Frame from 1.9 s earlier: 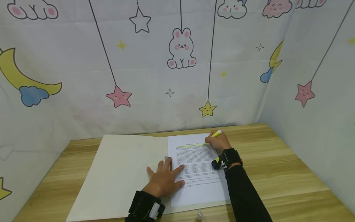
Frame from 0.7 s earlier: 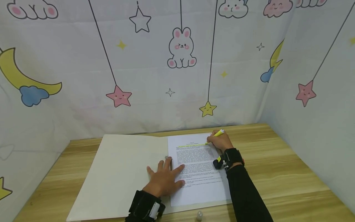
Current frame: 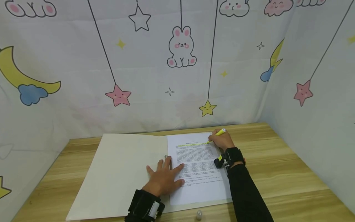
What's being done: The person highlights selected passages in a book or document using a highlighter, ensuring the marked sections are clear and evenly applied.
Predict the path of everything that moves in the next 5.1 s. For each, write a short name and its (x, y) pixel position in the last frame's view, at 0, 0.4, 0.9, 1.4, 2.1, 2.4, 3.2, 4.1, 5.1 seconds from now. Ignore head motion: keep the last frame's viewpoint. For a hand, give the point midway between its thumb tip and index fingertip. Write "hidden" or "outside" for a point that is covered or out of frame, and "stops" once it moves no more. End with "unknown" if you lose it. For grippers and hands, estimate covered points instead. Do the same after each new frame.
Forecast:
yellow highlighter: (218, 134) (219, 134) (220, 134) (221, 131) (187, 137) (186, 138) (185, 139) (186, 138) (188, 138)
right hand: (207, 139) (208, 138) (209, 138) (210, 133) (176, 139) (176, 141) (175, 142) (177, 142) (179, 142)

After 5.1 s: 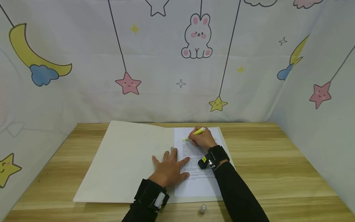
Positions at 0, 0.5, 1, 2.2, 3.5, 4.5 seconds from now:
yellow highlighter: (196, 133) (198, 133) (199, 132) (204, 132) (208, 132) (210, 132)
right hand: (187, 136) (188, 136) (189, 136) (193, 136) (197, 136) (200, 136)

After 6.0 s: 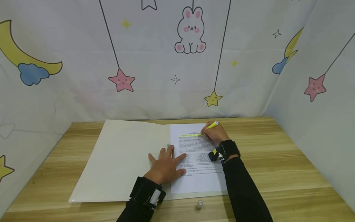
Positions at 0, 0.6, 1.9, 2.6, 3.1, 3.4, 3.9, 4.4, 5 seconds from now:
yellow highlighter: (210, 128) (211, 127) (214, 127) (215, 127) (216, 127) (217, 127) (218, 126) (219, 127) (221, 127)
right hand: (199, 132) (200, 132) (204, 132) (205, 132) (206, 131) (206, 131) (207, 131) (209, 131) (210, 131)

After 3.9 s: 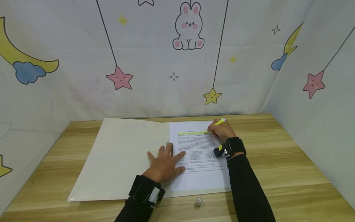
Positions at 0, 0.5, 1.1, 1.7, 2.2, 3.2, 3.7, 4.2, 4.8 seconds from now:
yellow highlighter: (217, 124) (218, 124) (220, 125) (222, 124) (223, 124) (230, 124) (201, 120) (189, 126) (188, 127)
right hand: (206, 129) (208, 128) (209, 129) (210, 129) (212, 128) (218, 125) (191, 123) (180, 129) (179, 131)

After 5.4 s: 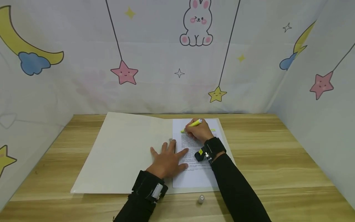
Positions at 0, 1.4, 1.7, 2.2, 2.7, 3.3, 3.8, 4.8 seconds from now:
yellow highlighter: (194, 125) (197, 123) (198, 123) (199, 123) (201, 123) (204, 123) (205, 122) (208, 122)
right hand: (183, 128) (187, 127) (188, 127) (190, 128) (192, 128) (194, 128) (196, 128) (198, 128)

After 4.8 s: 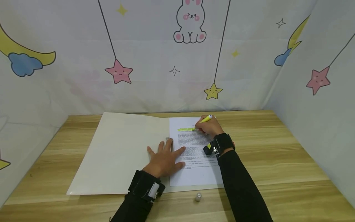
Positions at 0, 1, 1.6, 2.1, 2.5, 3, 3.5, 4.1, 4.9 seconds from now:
yellow highlighter: (204, 121) (207, 121) (208, 121) (210, 121) (211, 120) (213, 120) (214, 120) (215, 120) (219, 120)
right hand: (194, 126) (196, 126) (198, 126) (199, 126) (200, 126) (202, 126) (203, 126) (205, 125) (208, 125)

